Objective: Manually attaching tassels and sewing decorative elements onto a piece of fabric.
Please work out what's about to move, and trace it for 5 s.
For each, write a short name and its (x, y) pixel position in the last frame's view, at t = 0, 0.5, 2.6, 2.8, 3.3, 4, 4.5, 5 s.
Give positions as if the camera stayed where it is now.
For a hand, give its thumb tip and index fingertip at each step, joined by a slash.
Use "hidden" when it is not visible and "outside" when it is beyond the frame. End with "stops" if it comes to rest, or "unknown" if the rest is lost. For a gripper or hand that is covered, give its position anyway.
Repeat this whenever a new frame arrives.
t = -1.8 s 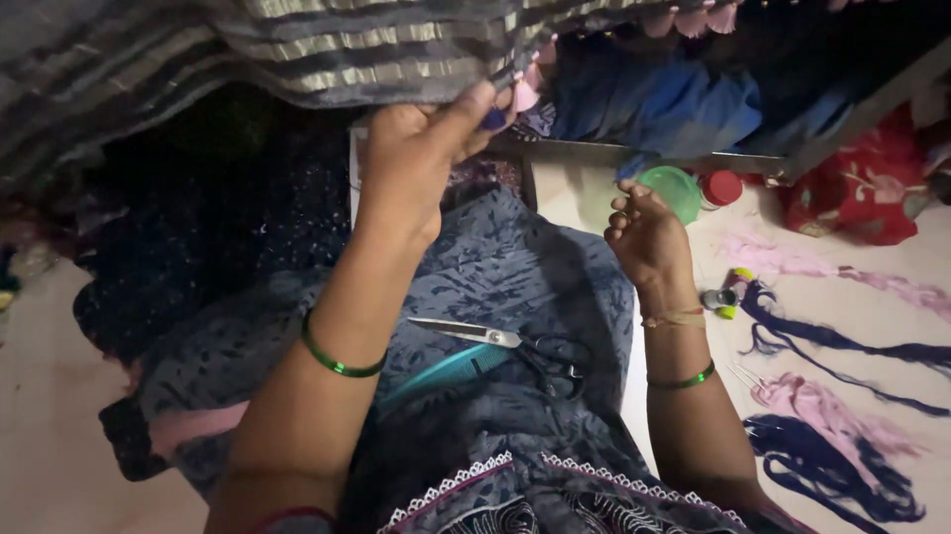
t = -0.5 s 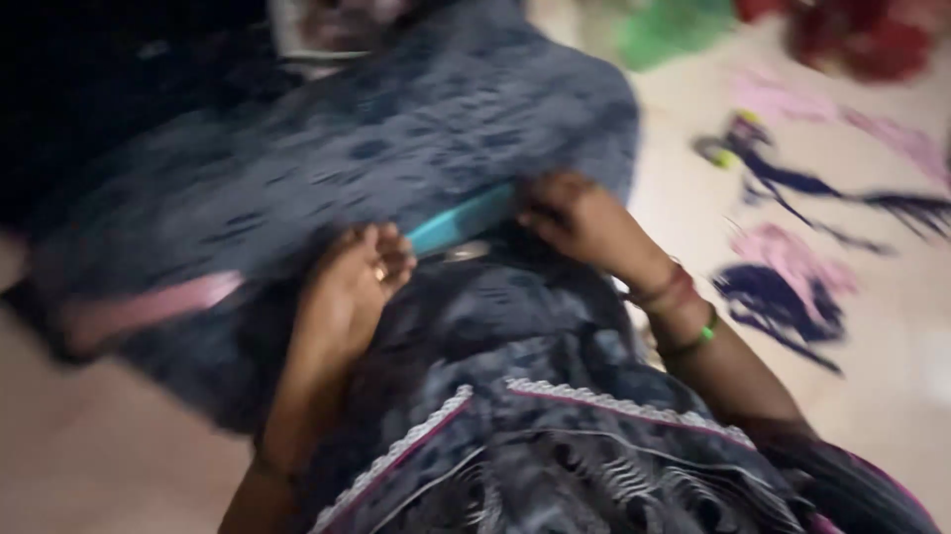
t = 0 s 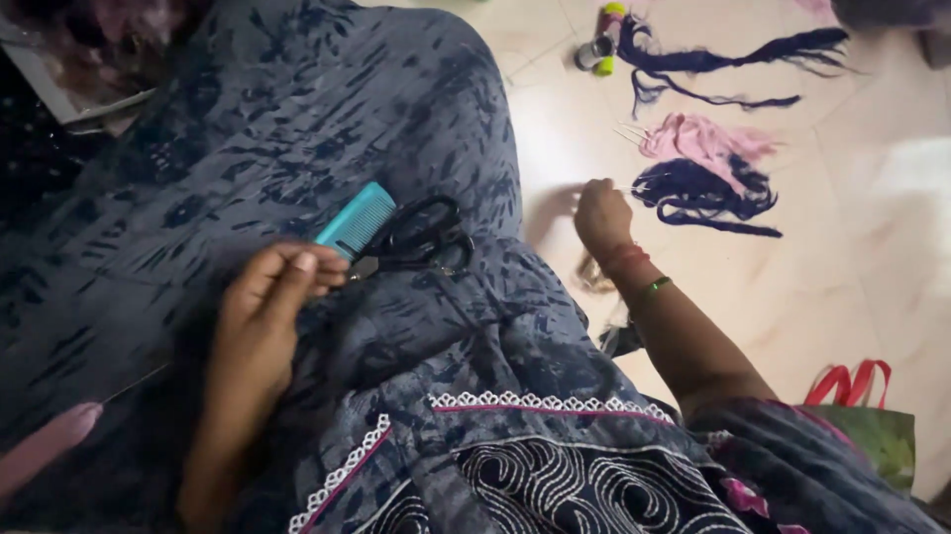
teal comb: (348, 228) (318, 247) (321, 303) (317, 322) (726, 148) (478, 150) (469, 150) (467, 150)
navy thread bundle: hidden hidden outside outside (581, 138) (463, 194) (453, 190) (445, 198)
left hand: (299, 257)/(325, 258) (317, 276)/(334, 272) outside outside (539, 179)/(542, 154) (403, 214)/(394, 214) (364, 208)/(354, 206) (356, 215)/(348, 213)
right hand: (579, 201)/(583, 198) (605, 203)/(605, 204) (343, 303)/(306, 283) (341, 305)/(329, 298) (657, 188)/(669, 181) (528, 182)/(535, 165) (527, 179)/(531, 170) (524, 185)/(524, 167)

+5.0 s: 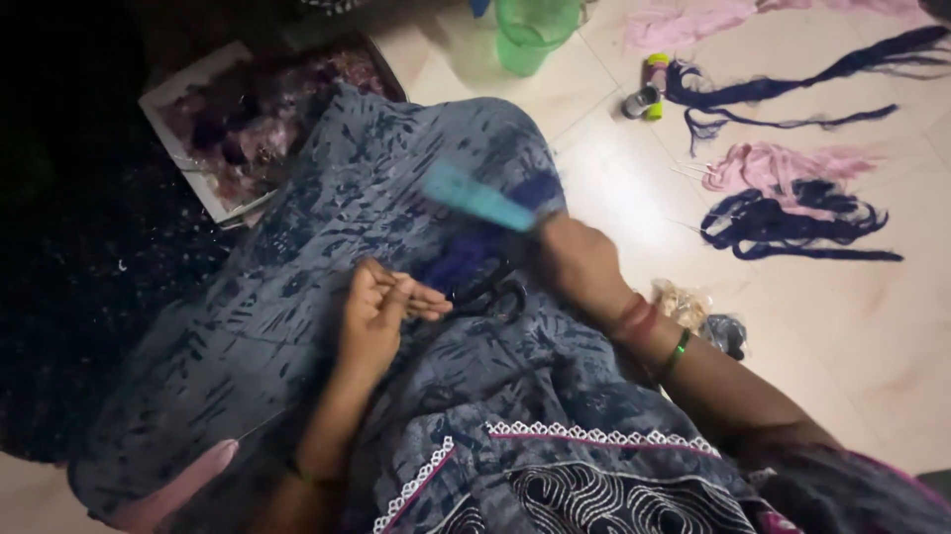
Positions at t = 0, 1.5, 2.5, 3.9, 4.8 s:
teal comb: (490, 203) (564, 139) (370, 353) stops
navy thread bundle: (475, 249) (452, 242) (276, 310) (232, 308) (191, 275)
left hand: (399, 275)/(392, 275) (369, 292)/(361, 295) (279, 316)/(261, 312) (136, 317)/(138, 282) (157, 229)/(207, 261)
right hand: (553, 225)/(549, 209) (573, 214)/(578, 197) (323, 320)/(281, 301) (261, 220)/(257, 239) (205, 218)/(190, 197)

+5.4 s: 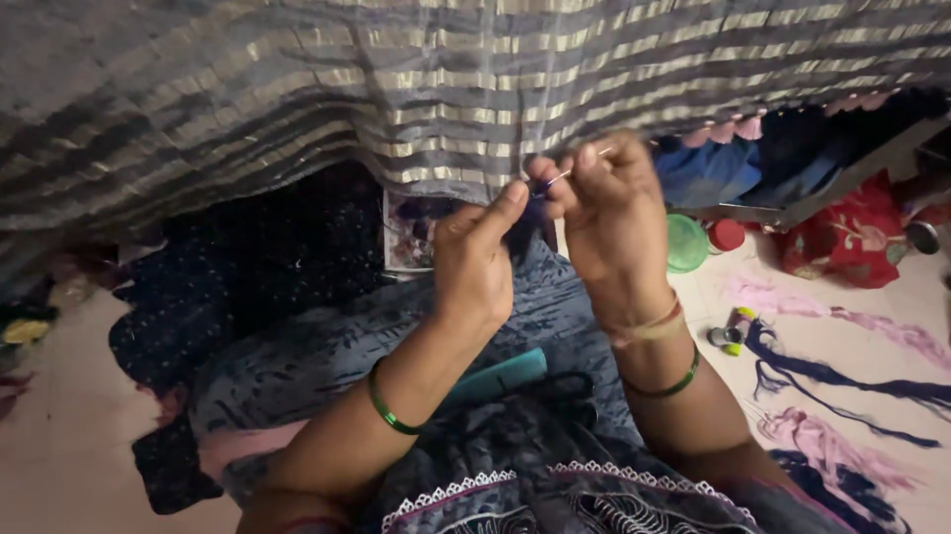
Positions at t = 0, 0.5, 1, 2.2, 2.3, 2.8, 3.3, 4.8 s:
navy thread bundle: (526, 225) (595, 101) (606, 210) (528, 230) (532, 246) (530, 235) (538, 212) hidden
grey fabric with gold stripes: (446, 89) (427, 102) (450, 101) (449, 84) (458, 80) (505, 65) (512, 64) (446, 104)
left hand: (507, 204)/(499, 246) (508, 175)/(537, 175) (524, 214)/(537, 195) (528, 197)/(524, 199) (532, 208)/(524, 204) (536, 202)/(538, 207) (527, 196)/(526, 194) (516, 203)/(524, 205)
right hand: (584, 157)/(590, 157) (748, 4)/outside (908, 376)/(859, 388) (543, 190)/(535, 168) (542, 180)/(533, 152) (554, 223)/(548, 229) outside (521, 270)/(503, 213)

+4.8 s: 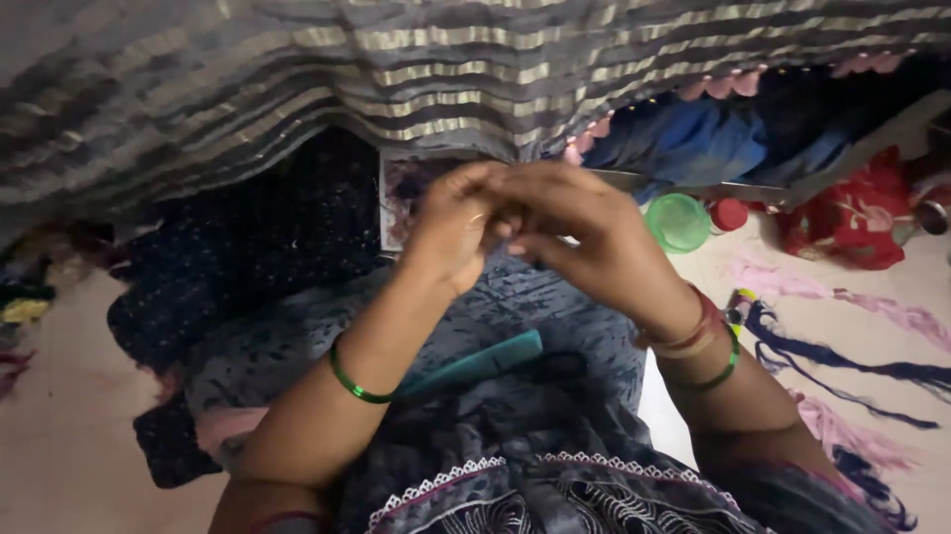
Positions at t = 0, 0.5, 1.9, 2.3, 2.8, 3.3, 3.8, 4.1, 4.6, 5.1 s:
navy thread bundle: hidden (525, 198) (501, 209) (508, 211) (517, 214) (514, 211) (511, 209) (495, 237) (521, 218) (517, 210)
grey fabric with gold stripes: (438, 74) (432, 74) (432, 64) (418, 43) (454, 56) (448, 51) (452, 62) (439, 62) (439, 56) (427, 55)
left hand: (513, 180)/(521, 182) (518, 172)/(524, 178) (511, 173)/(515, 167) (500, 180)/(496, 171) (516, 187)/(516, 176) (510, 175)/(505, 170) (505, 187)/(491, 175) (512, 191)/(502, 183) (517, 195)/(508, 186) (502, 189)/(498, 187)
right hand: (516, 250)/(497, 191) (569, 225)/(557, 216) (576, 192)/(550, 172) (497, 134)/(498, 124) (554, 197)/(543, 191) (511, 154)/(512, 136) (530, 172)/(526, 176) (529, 175)/(525, 180) (526, 177)/(535, 175) (521, 183)/(508, 158)

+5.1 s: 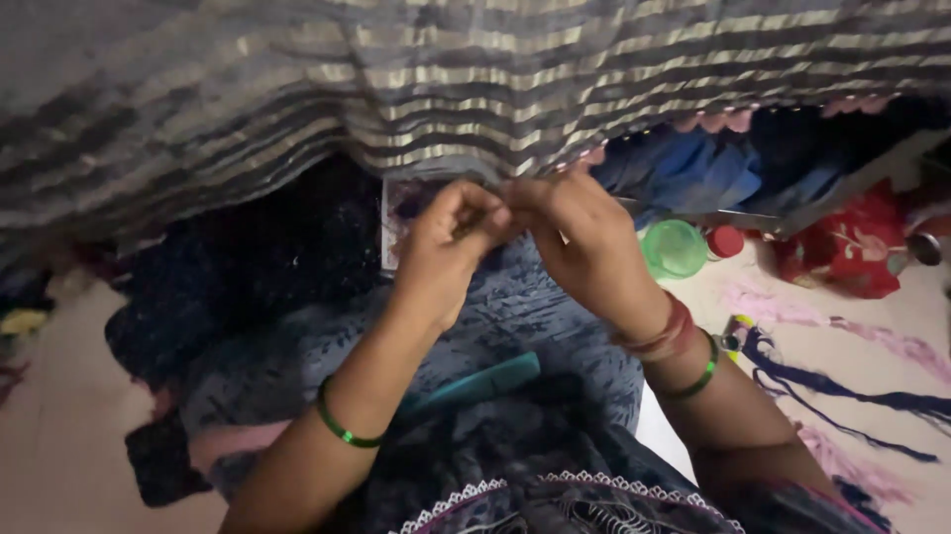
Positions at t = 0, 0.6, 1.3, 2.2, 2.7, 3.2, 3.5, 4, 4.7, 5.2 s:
left hand: (506, 213)/(503, 211) (507, 213)/(504, 211) (516, 230)/(517, 226) (504, 208)/(523, 186) (502, 202)/(492, 205) (525, 211)/(518, 204) (507, 207)/(501, 206) (523, 230)/(516, 226) (487, 200)/(477, 205) (495, 210)/(486, 207)
right hand: (527, 209)/(515, 185) (540, 206)/(538, 180) (537, 231)/(534, 208) (546, 231)/(548, 218) (578, 214)/(548, 203) (544, 197)/(538, 182) (532, 208)/(518, 191) (550, 230)/(555, 215) (569, 208)/(581, 209) (567, 389)/(547, 363)

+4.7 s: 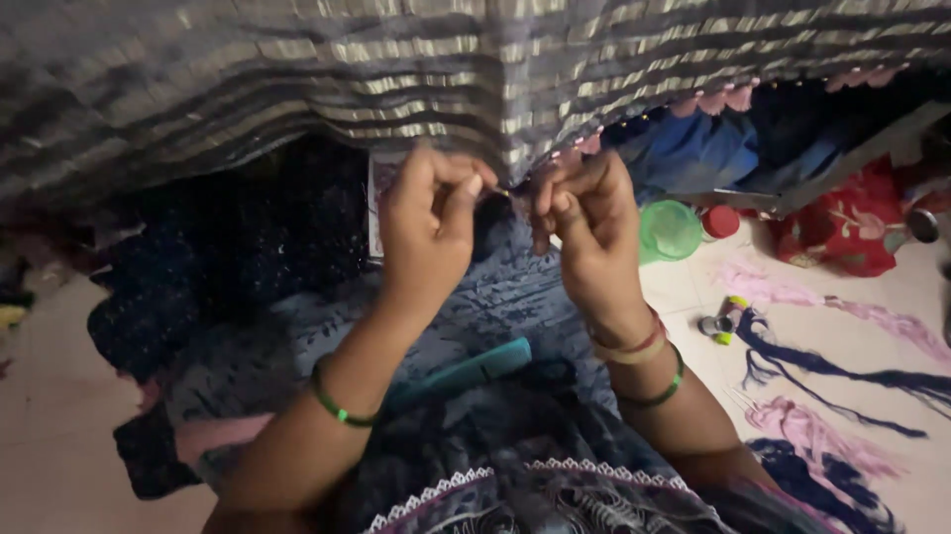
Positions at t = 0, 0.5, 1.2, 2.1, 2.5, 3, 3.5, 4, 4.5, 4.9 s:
black-handled scissors: (541, 375) (535, 360) (585, 318) (617, 205) (532, 170) (560, 319) (531, 345) stops
navy thread bundle: (493, 223) (493, 223) (466, 198) (473, 189) (462, 210) (423, 297) (433, 315) (494, 213) (565, 185) (459, 244)
grey fabric with gold stripes: (438, 71) (438, 71) (381, 86) (396, 84) (388, 85) (404, 97) (404, 97) (404, 97) (404, 97) hidden
left hand: (476, 182)/(465, 187) (485, 194)/(475, 190) (454, 177)/(444, 178) (482, 163)/(490, 170) (471, 172)/(485, 175) (428, 283)/(442, 297) (401, 341)/(419, 345) (479, 222)/(469, 199) (454, 266)/(454, 260) (469, 234)/(473, 230)
right hand: (559, 189)/(571, 190) (560, 374)/(540, 349) (618, 381)/(611, 360) (654, 284)/(676, 238) (610, 230)/(604, 167) (624, 349)/(602, 324) (465, 278)/(446, 269) (517, 190)/(520, 170) (656, 124)/(675, 125) (500, 233)/(516, 212)

